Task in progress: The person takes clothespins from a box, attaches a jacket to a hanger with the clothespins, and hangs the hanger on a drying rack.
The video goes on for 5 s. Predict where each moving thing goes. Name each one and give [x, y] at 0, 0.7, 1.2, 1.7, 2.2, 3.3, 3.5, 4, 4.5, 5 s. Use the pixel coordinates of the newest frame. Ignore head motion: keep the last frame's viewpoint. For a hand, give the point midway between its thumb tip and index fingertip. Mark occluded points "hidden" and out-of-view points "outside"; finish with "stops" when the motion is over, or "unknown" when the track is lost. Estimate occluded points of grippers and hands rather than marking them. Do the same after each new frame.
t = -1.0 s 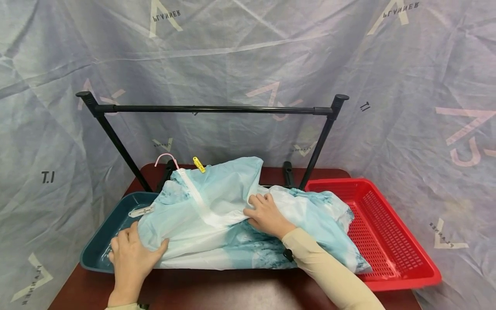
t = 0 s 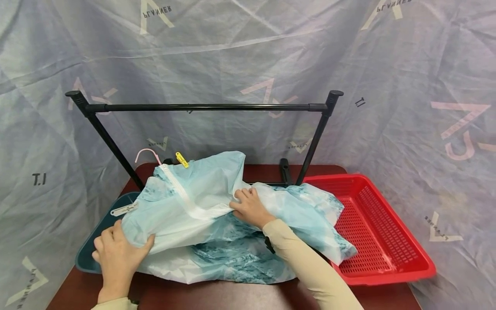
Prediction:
light blue jacket pinned to a pink hanger: [215, 218] [206, 216] [198, 215] [188, 215] [178, 215] [177, 215] [180, 217] [192, 219] [199, 221] [206, 222]
left hand: [135, 230] [120, 227] [109, 231] [97, 233] [85, 237] [85, 232] [90, 232] [105, 228] [121, 224] [133, 222]
right hand: [235, 207] [223, 204] [215, 202] [206, 198] [196, 199] [212, 212] [219, 213] [230, 215] [243, 215] [266, 219]

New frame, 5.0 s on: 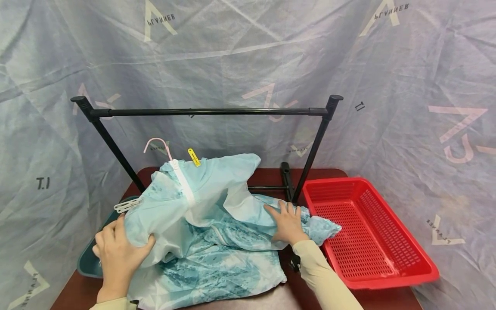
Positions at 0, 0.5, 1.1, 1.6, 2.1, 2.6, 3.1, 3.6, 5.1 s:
light blue jacket pinned to a pink hanger: [208, 226] [209, 227] [211, 227] [212, 226] [215, 226] [216, 227] [217, 229] [220, 229] [232, 231]
left hand: [136, 226] [140, 226] [145, 226] [146, 227] [150, 225] [151, 223] [154, 221] [157, 219] [179, 211]
right hand: [268, 222] [276, 214] [257, 214] [242, 227] [239, 231] [244, 231] [258, 209] [267, 196] [268, 195]

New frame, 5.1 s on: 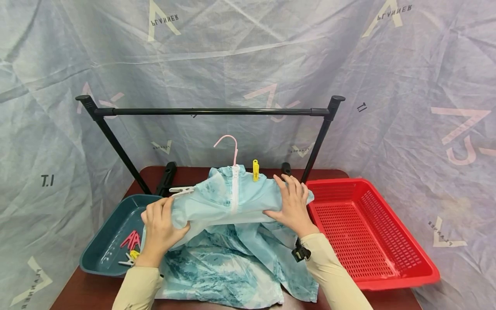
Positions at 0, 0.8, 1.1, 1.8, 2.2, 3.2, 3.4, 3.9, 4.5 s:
light blue jacket pinned to a pink hanger: [233, 230] [236, 230] [238, 230] [238, 231] [238, 230] [242, 227] stops
left hand: [181, 210] [188, 209] [190, 207] [192, 207] [190, 209] [183, 212] [180, 211] [178, 211] [228, 258]
right hand: [270, 195] [276, 199] [278, 200] [279, 202] [280, 202] [288, 196] stops

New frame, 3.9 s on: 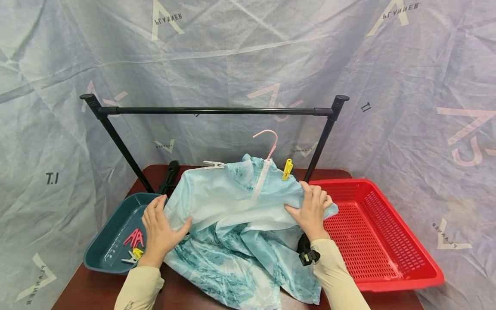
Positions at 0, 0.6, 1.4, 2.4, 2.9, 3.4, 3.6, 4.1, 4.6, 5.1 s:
left hand: [180, 210] [230, 257] [241, 287] [244, 267] [244, 256] [243, 258] [242, 257] [229, 240] [212, 221] [191, 206]

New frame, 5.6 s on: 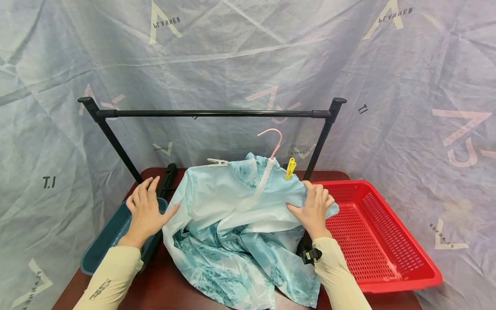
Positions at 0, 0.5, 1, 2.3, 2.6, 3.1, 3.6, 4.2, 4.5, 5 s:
light blue jacket pinned to a pink hanger: [248, 225] [248, 226] [249, 225] [253, 220] [255, 218] [257, 216] [257, 216] [258, 214] [259, 212] [260, 206]
left hand: [167, 191] [154, 180] [138, 172] [123, 159] [122, 159] [122, 160] [124, 159] stops
right hand: [296, 193] [296, 194] [297, 194] [303, 188] [305, 186] [307, 185] [308, 184] [309, 183] [309, 180] [310, 173]

